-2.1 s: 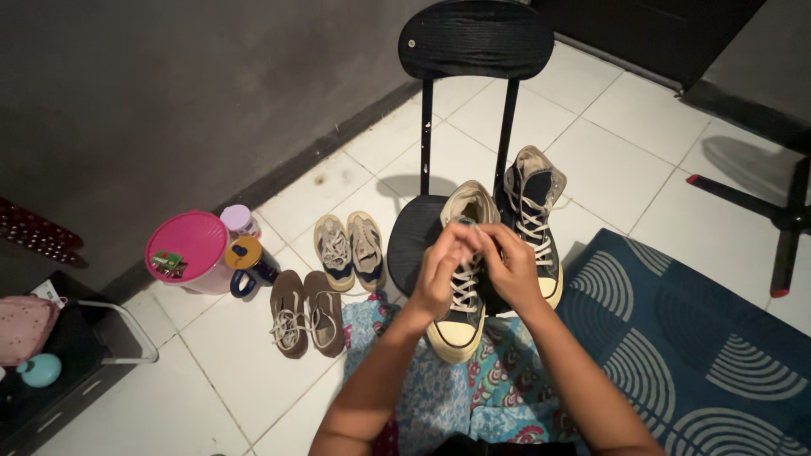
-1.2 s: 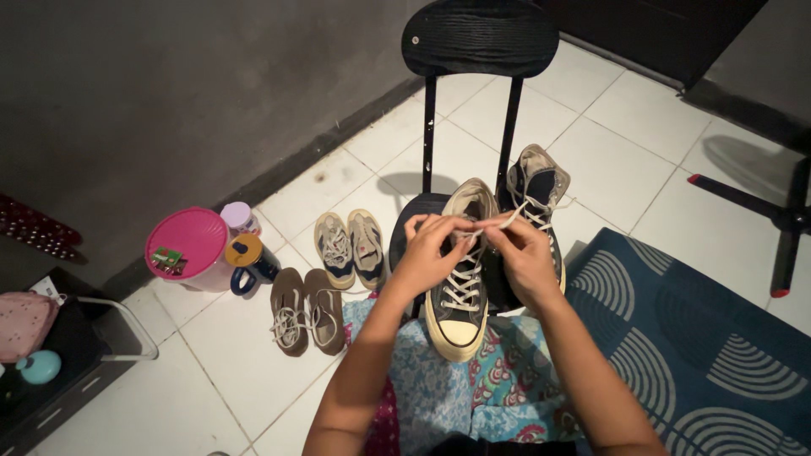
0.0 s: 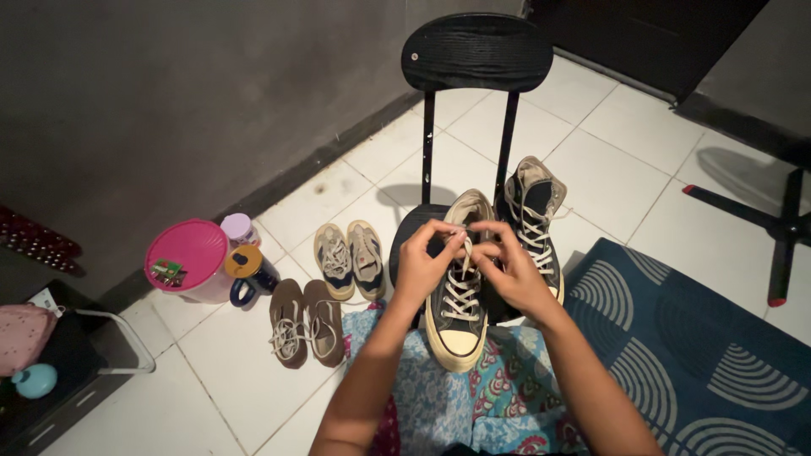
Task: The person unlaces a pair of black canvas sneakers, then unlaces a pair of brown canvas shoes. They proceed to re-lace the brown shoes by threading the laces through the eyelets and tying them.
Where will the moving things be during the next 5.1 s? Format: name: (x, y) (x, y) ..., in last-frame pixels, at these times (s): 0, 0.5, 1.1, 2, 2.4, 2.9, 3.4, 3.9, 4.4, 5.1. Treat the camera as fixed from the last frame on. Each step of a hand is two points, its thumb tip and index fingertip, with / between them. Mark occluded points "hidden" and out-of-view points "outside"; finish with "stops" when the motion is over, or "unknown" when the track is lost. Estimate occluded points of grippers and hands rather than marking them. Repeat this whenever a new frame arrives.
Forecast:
black high-top canvas sneaker: (461, 288) (461, 290) (463, 290) (461, 292) (460, 291) (460, 290) (460, 290) (460, 291) (462, 289) (477, 280)
left hand: (461, 236)/(459, 231) (461, 240)/(457, 240) (474, 253)/(476, 227) (466, 247)/(475, 234) (472, 250)/(476, 234) (449, 251)/(446, 244) (450, 267)/(457, 260) (445, 261)/(441, 262) (458, 238)/(459, 230) (485, 228)/(480, 211)
right hand: (474, 258)/(473, 231) (486, 251)/(486, 249) (493, 242)/(489, 232) (489, 254)/(491, 245) (492, 254)/(492, 244) (506, 259)/(503, 251) (477, 270)/(472, 250) (494, 255)/(494, 250) (486, 266)/(503, 243) (512, 235)/(518, 222)

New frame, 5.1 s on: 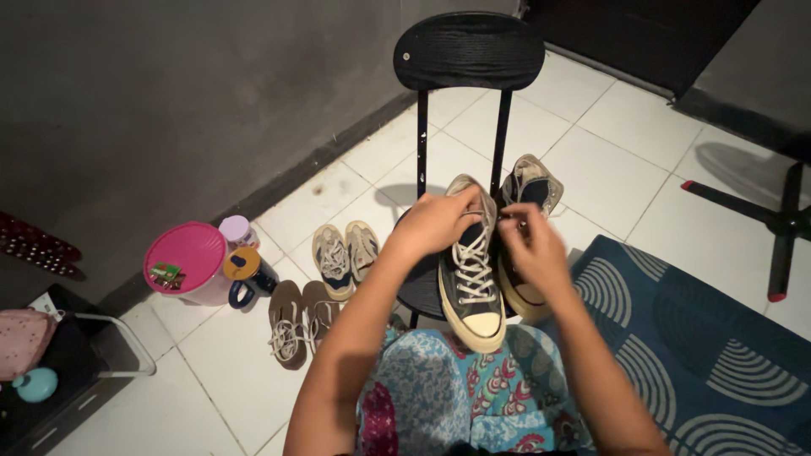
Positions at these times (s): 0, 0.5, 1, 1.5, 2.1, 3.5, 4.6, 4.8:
black high-top canvas sneaker: (471, 269) (471, 269) (396, 284) (248, 370) (190, 396) (190, 434) stops
black high-top canvas sneaker: (527, 228) (520, 246) (400, 242) (218, 326) (226, 368) (231, 405) stops
brown canvas shoe: (286, 324) (286, 324) (286, 324) (286, 324) (286, 324) (260, 308) (364, 197) (406, 227)
brown canvas shoe: (318, 314) (318, 314) (318, 314) (318, 314) (318, 314) (235, 286) (398, 172) (451, 207)
left hand: (478, 217)/(473, 200) (482, 218)/(502, 172) (369, 220)/(365, 209) (202, 323)/(197, 324) (165, 405)/(168, 410) (264, 325)/(264, 321) (405, 256)/(401, 242) (456, 268)/(454, 257)
right hand: (505, 223)/(511, 211) (523, 209)/(518, 196) (386, 207)/(380, 199) (216, 305)/(208, 279) (243, 393)/(217, 371) (267, 335)/(279, 327) (457, 253)/(448, 234) (493, 265)/(491, 251)

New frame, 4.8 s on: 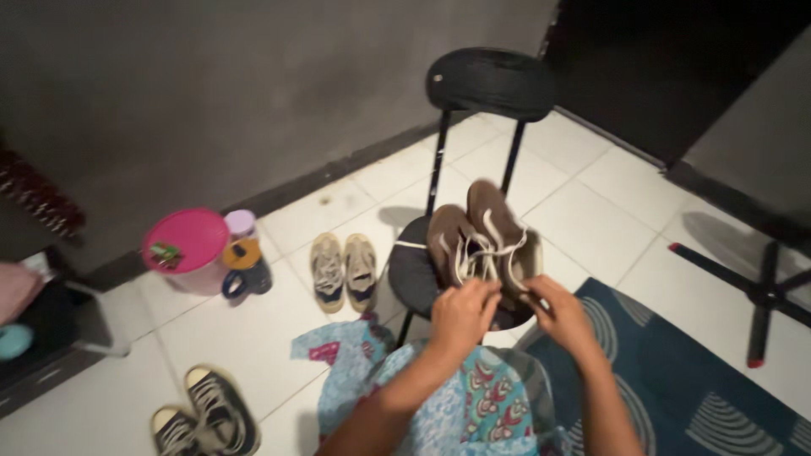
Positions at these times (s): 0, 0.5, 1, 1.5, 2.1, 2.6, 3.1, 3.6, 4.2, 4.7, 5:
brown canvas shoe: (455, 251) (473, 282) (487, 299) (496, 296) (524, 278) stops
brown canvas shoe: (503, 238) (510, 244) (473, 248) (460, 270) (470, 274) stops
white shoelace: hidden hidden hidden hidden (481, 276) (500, 272) (524, 266) (517, 270) (692, 427) outside outside
left hand: (500, 295)/(499, 284) (433, 250)/(440, 219) (411, 273)/(411, 247) (472, 212)/(475, 204) (483, 275)/(476, 271) (539, 244)/(541, 243) (465, 257)/(450, 252) (373, 214)/(390, 211) (652, 347)/(667, 362) (663, 445)/(656, 445) (660, 439)/(658, 429)
right hand: (525, 298)/(525, 285) (510, 294)/(540, 273) (558, 269)/(521, 241) (513, 234)/(504, 211) (521, 290)/(511, 277) (481, 298)/(484, 247) (591, 278)/(590, 276) (645, 287)/(634, 296) (775, 446)/(779, 440) (694, 450)/(652, 427) (678, 444)/(656, 426)

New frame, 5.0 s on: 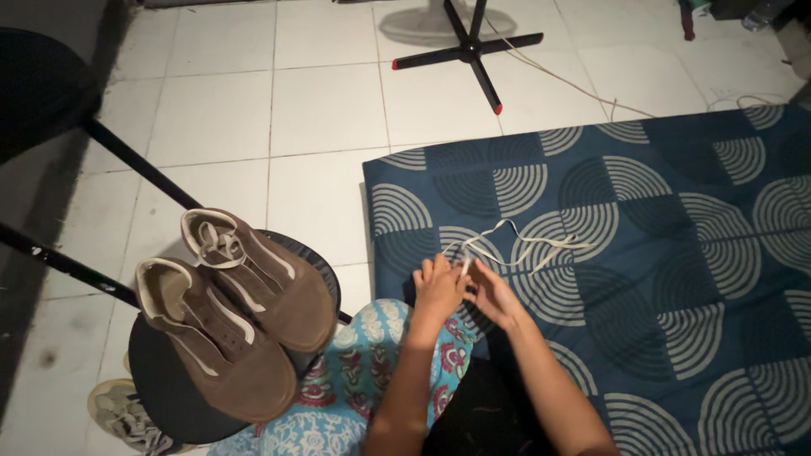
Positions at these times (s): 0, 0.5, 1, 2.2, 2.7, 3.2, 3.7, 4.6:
white shoelace: (509, 250) (512, 247) (471, 266) (488, 291) (496, 294) (492, 294) (486, 293) (478, 259)
left hand: (467, 279)/(462, 269) (476, 271)/(472, 272) (373, 236)/(383, 236) (396, 243)/(401, 245) (418, 243)/(423, 241) (413, 244)/(418, 243) (380, 241)/(386, 242) (405, 226)/(404, 221)
right hand: (479, 263)/(461, 263) (483, 268)/(460, 276) (553, 251)/(548, 254) (579, 270)/(588, 251) (583, 274)/(586, 276) (583, 259)/(582, 263) (596, 242)/(591, 242) (562, 200)/(556, 203)

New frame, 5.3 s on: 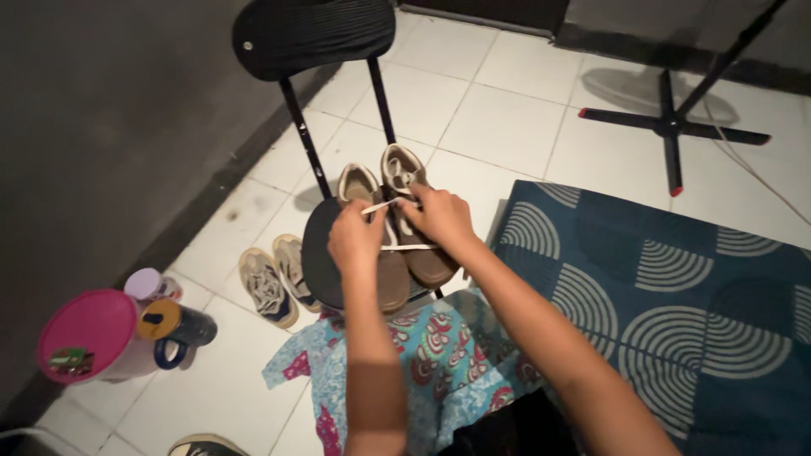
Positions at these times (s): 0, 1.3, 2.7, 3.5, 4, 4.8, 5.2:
brown canvas shoe: (417, 218) (625, 305) (638, 284) stops
brown canvas shoe: (374, 241) (584, 294) (596, 277) stops
white shoelace: (392, 223) (601, 307) (594, 290) (614, 296) (612, 294) (592, 321) (586, 319)
left hand: (385, 205)/(370, 206) (582, 274)/(583, 279) (573, 256)/(578, 257) (589, 262)/(589, 264) (599, 298)/(592, 308) (574, 328)/(579, 325) (579, 312)/(583, 305)
right hand: (398, 204)/(412, 191) (652, 299)/(661, 296) (615, 321)/(638, 300) (694, 245)/(679, 239) (648, 279)/(645, 269) (612, 316)/(611, 304) (598, 319)/(599, 318)

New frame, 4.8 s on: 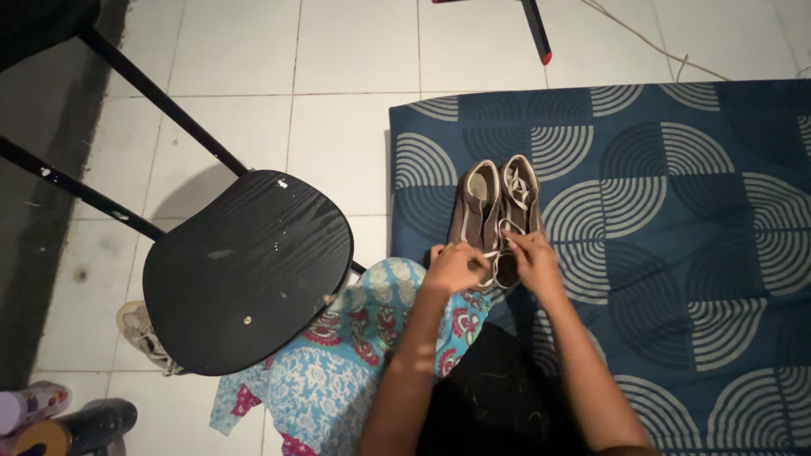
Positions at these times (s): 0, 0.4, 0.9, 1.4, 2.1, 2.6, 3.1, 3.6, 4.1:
white shoelace: (494, 257) (490, 255) (486, 255) (485, 255) (491, 241) (489, 245) (488, 249) (498, 236) (478, 237)
left hand: (480, 271)/(484, 266) (481, 252)/(482, 243) (481, 250)/(481, 243) (480, 245)/(479, 243) (491, 246)/(483, 219) (489, 223)/(490, 217) (483, 236)/(485, 220) (474, 249)/(471, 240) (426, 194)/(423, 189)
right hand: (511, 245)/(506, 233) (500, 251)/(501, 249) (491, 251)/(496, 252) (487, 248)/(498, 249) (492, 206)/(492, 206) (486, 229)/(489, 217) (486, 228)/(490, 221) (562, 167)/(561, 169) (521, 215)/(528, 187)

